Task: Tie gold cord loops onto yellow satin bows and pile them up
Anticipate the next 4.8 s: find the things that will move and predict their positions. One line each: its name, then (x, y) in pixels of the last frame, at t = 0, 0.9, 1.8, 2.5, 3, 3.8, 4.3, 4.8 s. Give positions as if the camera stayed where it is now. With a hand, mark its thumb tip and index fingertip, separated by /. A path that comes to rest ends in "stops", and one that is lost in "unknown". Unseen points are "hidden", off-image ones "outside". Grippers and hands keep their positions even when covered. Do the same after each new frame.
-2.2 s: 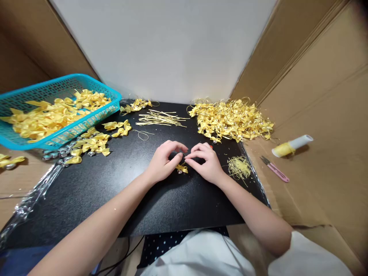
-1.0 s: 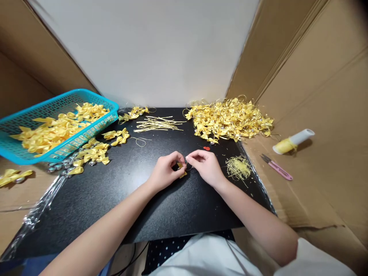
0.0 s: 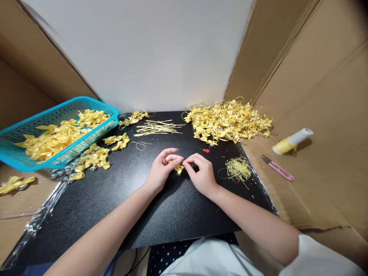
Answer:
left hand: (182, 159)/(177, 152) (185, 167)/(175, 164) (183, 168)/(182, 167) (184, 166)/(182, 170) (183, 163)/(182, 166) (186, 165)/(184, 166) (184, 166)/(183, 167) (186, 164)/(184, 162)

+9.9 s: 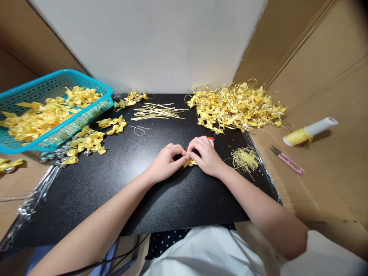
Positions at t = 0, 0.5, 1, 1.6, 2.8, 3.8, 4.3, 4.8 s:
left hand: (190, 157)/(189, 162) (188, 155)/(187, 163) (187, 156)/(186, 164) (188, 156)/(186, 163) (188, 154)/(187, 159) (184, 158)/(187, 154) (187, 157)/(186, 160) (189, 154)/(188, 155)
right hand: (187, 153)/(189, 155) (189, 155)/(191, 157) (190, 155)/(192, 157) (189, 154)/(190, 156) (190, 153)/(190, 156) (191, 150)/(191, 153) stops

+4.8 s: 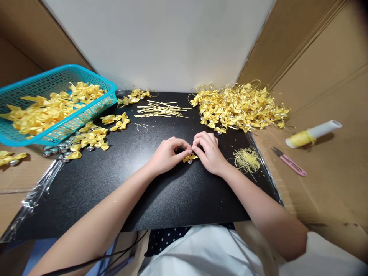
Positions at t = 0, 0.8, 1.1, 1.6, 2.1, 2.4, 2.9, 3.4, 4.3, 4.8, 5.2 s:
yellow satin bow with bell and gold cord loop: (190, 158) (190, 158) (191, 159) (192, 159) (196, 159) (197, 157) (198, 156) (198, 156) (201, 154) (201, 154) (204, 156)
pink thread snips: (289, 162) (289, 162) (289, 162) (289, 162) (289, 160) (286, 160) (211, 153) (207, 152) (292, 159) (303, 169) (301, 169)
left hand: (191, 152)/(190, 153) (188, 152)/(188, 149) (189, 151)/(189, 146) (191, 153)/(188, 151) (193, 156)/(195, 156) (196, 158)/(196, 156) (196, 159)/(195, 156) (195, 158)/(195, 157) (247, 165)/(245, 162) (196, 148)/(177, 156) (195, 153)/(187, 162)
right hand: (193, 146)/(193, 150) (193, 146)/(193, 149) (194, 142)/(194, 146) (197, 139)/(196, 142) (283, 160)/(284, 157) (288, 163)/(287, 167) (208, 155)/(218, 160) (205, 152)/(214, 157) (291, 164)/(292, 162) (304, 173)/(303, 173) (226, 153)/(228, 156)

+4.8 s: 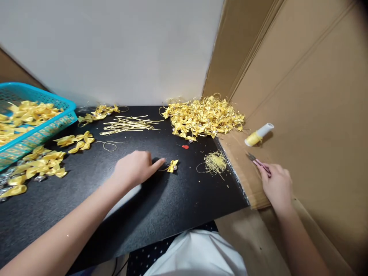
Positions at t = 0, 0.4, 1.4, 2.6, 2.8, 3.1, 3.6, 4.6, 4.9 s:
left hand: (168, 160)/(150, 171) (168, 164)/(161, 175) (168, 166)/(165, 172) (169, 168)/(164, 178) (170, 170)/(165, 178) (170, 171)/(165, 179) (163, 169)/(156, 171) (166, 166)/(162, 175) (163, 164)/(161, 168)
right hand: (260, 167)/(261, 167) (195, 161)/(197, 163) (174, 164)/(176, 163) (175, 166)/(177, 170) (174, 169)/(177, 170) (173, 169)/(179, 174) (174, 161)/(180, 168) (171, 164)/(180, 172) (173, 166)/(177, 172)

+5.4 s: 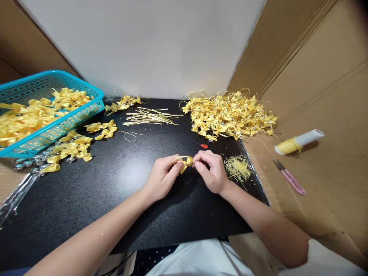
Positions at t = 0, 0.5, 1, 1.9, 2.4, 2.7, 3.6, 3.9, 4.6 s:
yellow satin bow with bell and gold cord loop: (187, 163) (187, 164) (189, 166) (231, 178) (238, 169) (236, 165) (239, 168) stops
pink thread snips: (290, 177) (290, 177) (290, 177) (293, 173) (298, 175) (299, 176) (265, 169) (263, 170) (259, 172)
left hand: (183, 161)/(177, 176) (185, 164)/(179, 176) (189, 166)/(187, 177) (229, 182)/(227, 192) (239, 171)/(235, 179) (237, 167)/(233, 175) (238, 170)/(237, 177) stops
right hand: (196, 163)/(196, 171) (192, 163)/(196, 171) (191, 162)/(196, 169) (284, 174)/(286, 175) (286, 178)/(290, 179) (293, 177)/(296, 183) (251, 177)/(244, 168) (250, 178)/(243, 169) (248, 179)/(243, 175)

